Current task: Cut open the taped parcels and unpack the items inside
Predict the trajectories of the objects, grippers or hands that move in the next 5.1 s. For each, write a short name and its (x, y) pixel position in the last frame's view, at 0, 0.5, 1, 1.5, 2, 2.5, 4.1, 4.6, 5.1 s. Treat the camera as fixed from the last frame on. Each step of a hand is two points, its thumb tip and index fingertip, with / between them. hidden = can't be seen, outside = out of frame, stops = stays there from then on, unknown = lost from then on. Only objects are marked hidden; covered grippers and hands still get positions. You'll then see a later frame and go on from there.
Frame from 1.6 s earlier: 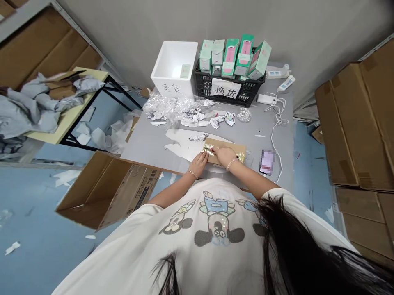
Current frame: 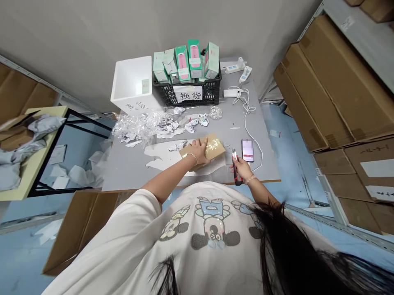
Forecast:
red and black utility knife: (236, 168) (213, 150) (224, 149) (227, 156) (229, 163) stops
left hand: (211, 162)/(207, 138) (193, 141)/(188, 145) unknown
right hand: (232, 158)/(231, 161) (210, 142)/(208, 145) (216, 143)/(216, 146) (225, 147)/(224, 150) (223, 154)/(223, 157) (221, 155)/(222, 157) (209, 164)/(221, 150) (209, 155)/(220, 150) (209, 152)/(221, 149)

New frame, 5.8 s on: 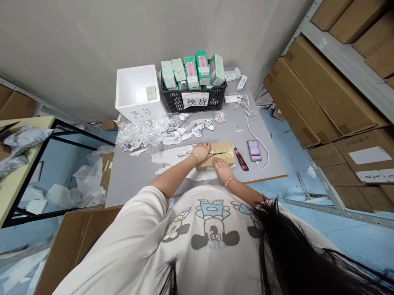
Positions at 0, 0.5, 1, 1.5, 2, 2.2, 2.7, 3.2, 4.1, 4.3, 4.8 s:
brown cardboard parcel: (214, 155) (215, 154) (214, 151) (215, 155) (210, 154) (212, 155) (211, 156) (213, 154) (211, 155) (207, 150) (205, 134)
green and white product box: hidden hidden (213, 153) (213, 153) (213, 153) (213, 153) (213, 153) (213, 153) (211, 154) (207, 144) (219, 164)
clear bubble wrap: hidden (215, 149) (215, 149) (215, 149) (215, 149) (215, 149) (211, 156) (210, 162) (201, 162) (200, 155) (209, 139)
left hand: (212, 154)/(210, 144) (210, 142)/(207, 143) (206, 138)/(205, 137) (204, 155)/(203, 141) (196, 161)/(195, 152) (207, 168)/(196, 153) (209, 171)/(199, 152) (216, 175)/(212, 163) (210, 179)/(208, 169) (205, 172)/(204, 162) (203, 158)/(203, 139)
right hand: (216, 167)/(213, 161) (216, 167)/(213, 161) (217, 164)/(214, 152) (216, 176)/(216, 172) (220, 166)/(217, 157) (225, 160)/(227, 150) (222, 154)/(223, 146) (212, 166)/(211, 170) (215, 159)/(210, 152) (215, 151)/(212, 140) (218, 171)/(222, 159)

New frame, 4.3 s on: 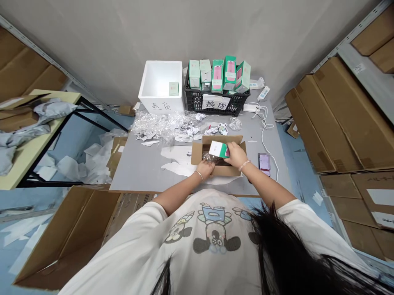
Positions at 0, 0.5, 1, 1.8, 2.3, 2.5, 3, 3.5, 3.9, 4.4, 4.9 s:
brown cardboard parcel: (219, 156) (220, 139) stops
green and white product box: (220, 150) (230, 173) (222, 176) (223, 176) (226, 176) (228, 176) (225, 174) (225, 175) stops
clear bubble wrap: (211, 159) (222, 145) stops
left hand: (211, 176)/(212, 167) (212, 162)/(216, 143) (215, 175)/(219, 164) (218, 185)/(218, 174) (223, 183)/(229, 168) (224, 182)/(229, 170) (208, 170)/(212, 159) (217, 180)/(221, 175) (218, 179)/(220, 177) (215, 180)/(218, 181) (213, 180)/(216, 182)
right hand: (226, 158)/(226, 147) (226, 179)/(232, 168) (221, 184)/(221, 168) (225, 179)/(220, 167) (220, 185)/(228, 168) (221, 182)/(226, 169) (225, 176)/(228, 166) (230, 166)/(228, 170) (232, 168)/(231, 160) (221, 178)/(223, 169) (225, 182)/(224, 172)

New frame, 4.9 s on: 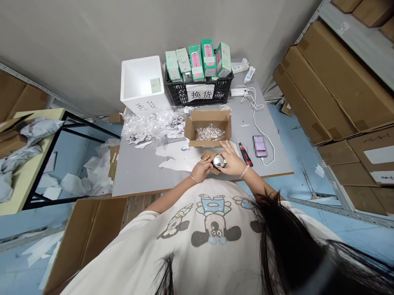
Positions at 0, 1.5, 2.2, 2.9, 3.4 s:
right hand: (220, 168)/(218, 158) (214, 168)/(217, 157) (228, 170)/(220, 163) (222, 166)/(222, 167) (222, 167)/(219, 164)

